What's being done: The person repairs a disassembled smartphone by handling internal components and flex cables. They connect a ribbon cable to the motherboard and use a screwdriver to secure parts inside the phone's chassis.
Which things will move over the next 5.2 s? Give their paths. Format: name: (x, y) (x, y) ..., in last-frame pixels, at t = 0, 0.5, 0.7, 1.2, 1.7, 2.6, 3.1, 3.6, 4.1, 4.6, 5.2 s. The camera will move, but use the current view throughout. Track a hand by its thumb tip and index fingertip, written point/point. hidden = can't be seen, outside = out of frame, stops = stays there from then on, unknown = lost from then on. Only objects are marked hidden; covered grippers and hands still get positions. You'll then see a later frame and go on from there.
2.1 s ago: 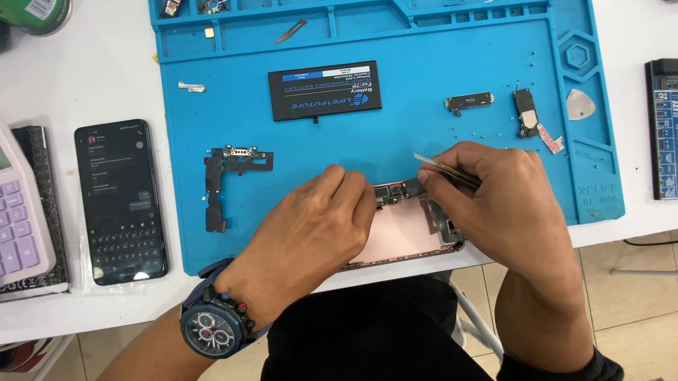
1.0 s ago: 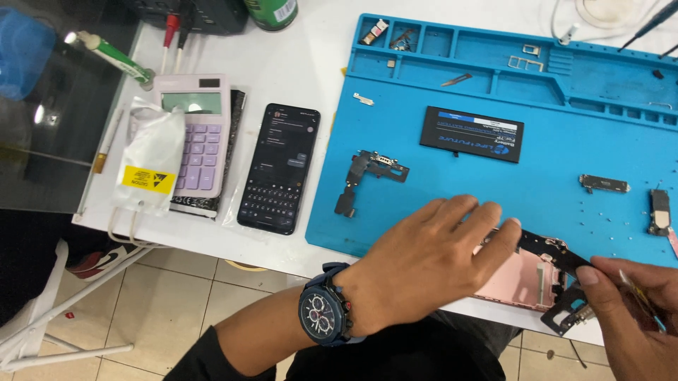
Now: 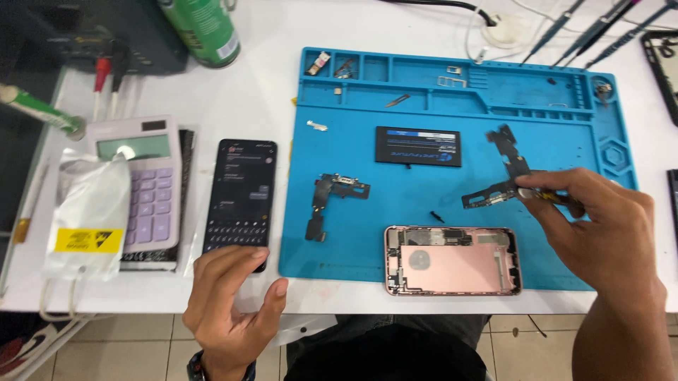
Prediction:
worn black charging port flex cable: (514, 171) (649, 163) outside (658, 171) stops
new black charging port flex cable: (326, 194) (326, 194) (326, 194) (326, 194) (326, 194) (326, 194) (326, 194) (422, 234) (504, 281) (499, 304) (479, 339)
yellow-handled pry blade: (549, 196) outside outside outside outside (619, 8) (651, 33) (651, 33) (651, 33) (651, 33) hidden
left hand: (279, 278)/(262, 259) (289, 267)/(274, 239) (309, 250)/(297, 223) (283, 269)/(264, 250) (294, 281)/(278, 262) (307, 277)/(283, 258) (336, 257)/(320, 235) (387, 276)/(380, 267) (471, 297)/(479, 288) (479, 306)/(482, 294) (472, 353)/(486, 331)
right hand: (524, 192)/(525, 181) (647, 182)/(653, 176) outside (664, 173)/(660, 150) (677, 52)/(676, 38) (599, 8)/(603, 10) (557, 173)/(568, 150) (490, 295)/(522, 270) (504, 343)/(529, 312) (507, 318)/(525, 287) (482, 346)/(476, 333)

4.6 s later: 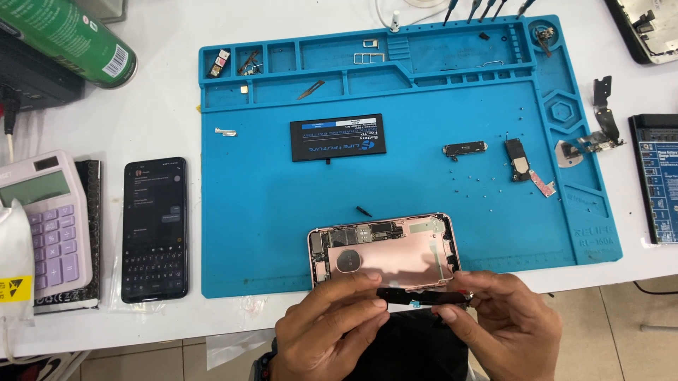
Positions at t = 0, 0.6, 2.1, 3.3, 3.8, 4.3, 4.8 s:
new black charging port flex cable: (429, 297) (409, 337) (401, 353) (399, 362) (408, 363) (410, 361) outside
blue protective film: hidden hidden hidden hidden outside (419, 345) (433, 309)
red adhesive backing strip: hidden hidden hidden hidden (396, 343) (404, 343) (412, 358)
left hand: (385, 311)/(381, 300) (385, 361)/(389, 340) (394, 366)/(380, 355) outside/(386, 349) outside outside outside
right hand: (441, 311)/(460, 274) (411, 345)/(407, 331) (397, 365)/(402, 364) (399, 370)/(405, 362) outside outside (483, 354)/(480, 350)

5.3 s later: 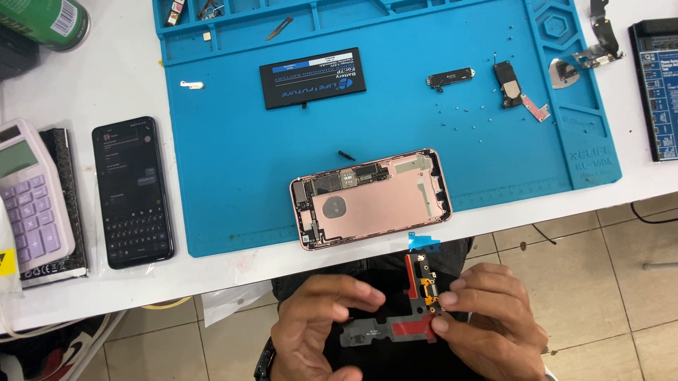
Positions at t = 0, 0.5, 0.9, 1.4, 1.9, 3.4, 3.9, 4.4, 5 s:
new black charging port flex cable: (413, 317) (395, 308) (389, 299) (388, 296) (387, 295) (371, 316) (376, 290) (385, 296) (388, 293)
red adhesive backing strip: (411, 277) (397, 277) (389, 262) (387, 262) (396, 271) (357, 323) (368, 294) stops
left hand: (359, 373)/(347, 310) (377, 321)/(359, 286) (376, 316)/(356, 291) (391, 330)/(370, 302) (388, 317)/(336, 280) (378, 329)/(360, 271) (384, 321)/(345, 287) (367, 297)/(372, 306) (374, 300)/(370, 303)
right hand: (431, 316)/(439, 320) (391, 331)/(414, 305) (399, 314)/(405, 310) (401, 307)/(404, 301) (406, 306)/(405, 301) (395, 307)/(386, 302) (397, 301)/(397, 272) (398, 304)/(397, 276) (392, 304)/(394, 269)

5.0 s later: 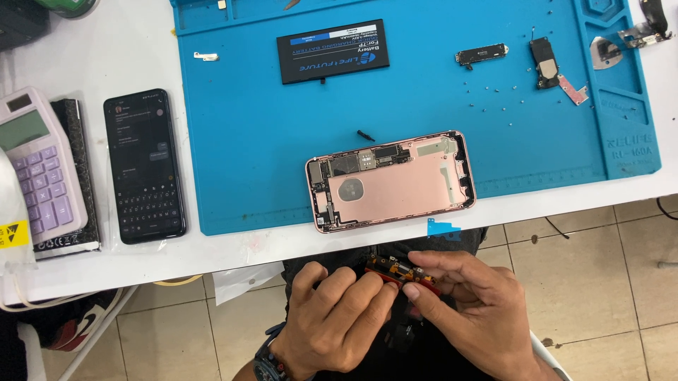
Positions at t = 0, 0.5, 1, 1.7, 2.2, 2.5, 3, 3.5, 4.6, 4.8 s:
new black charging port flex cable: (405, 280) (407, 277) (401, 275) (399, 280) (411, 285) (425, 274) (423, 282) (401, 298) (394, 297) (394, 297)
red adhesive backing strip: (383, 276) hidden hidden (372, 279) (323, 269) (349, 295) hidden hidden hidden hidden
left hand: (390, 287)/(385, 291) (391, 281)/(387, 278) (380, 278)/(376, 275) (350, 273)/(355, 275) (308, 267)/(319, 267) (335, 292)/(341, 295) (345, 289)/(352, 258) (316, 322)/(357, 281) (396, 292)/(397, 294) (396, 293)/(399, 296)
right hand: (407, 293)/(411, 256) (407, 291)/(412, 256) (404, 290)/(415, 268) (412, 292)/(425, 276) (422, 289)/(438, 276) (438, 282)/(452, 263) (445, 296)/(441, 262) (422, 324)/(415, 278) (410, 294)/(412, 298) (411, 294)/(414, 301)

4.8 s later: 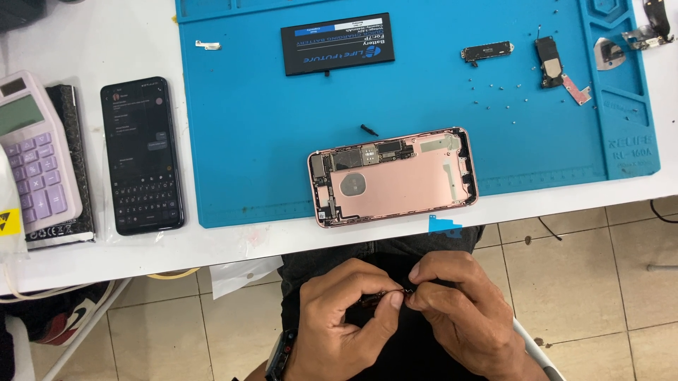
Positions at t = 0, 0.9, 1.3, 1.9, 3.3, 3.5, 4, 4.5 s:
new black charging port flex cable: (397, 294) (410, 299) (411, 301) (403, 310) (391, 291) (390, 289) (392, 289) (388, 293)
left hand: (399, 290)/(402, 293) (407, 295)/(409, 295) (404, 297)/(408, 294) (404, 299)/(404, 312) (390, 287)/(395, 300) (389, 285)/(397, 296) stops
right hand: (413, 291)/(416, 299) (425, 288)/(421, 304) (411, 294)/(418, 305) (417, 312)/(416, 318) (406, 286)/(398, 295) (398, 288)/(394, 291) (409, 293)/(401, 295) (406, 288)/(407, 291)

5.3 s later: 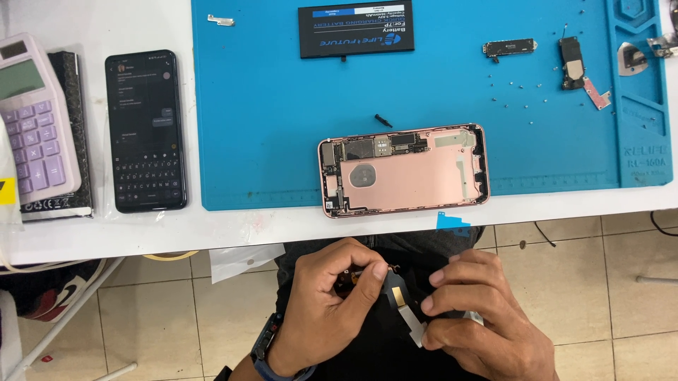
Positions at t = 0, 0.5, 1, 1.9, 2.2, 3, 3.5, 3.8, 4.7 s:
new black charging port flex cable: (386, 284) (381, 279) (389, 275) (477, 179) (498, 142) (500, 145) (498, 146) (491, 146) (484, 145)
left hand: (384, 262)/(386, 274) (372, 262)/(372, 278) (385, 288)/(365, 260) (453, 255)/(452, 250) (384, 163)/(382, 149) (373, 133)/(387, 125) (382, 131)/(387, 126) (381, 130)/(386, 126) (359, 156)/(426, 130)
right hand: (418, 316)/(428, 336) (440, 372)/(479, 380) (526, 313)/(527, 300) (500, 196)/(510, 162) (525, 158)/(527, 137) (526, 162)/(529, 141) (526, 161)/(529, 142) (519, 160)/(519, 142) (496, 153)/(512, 145)

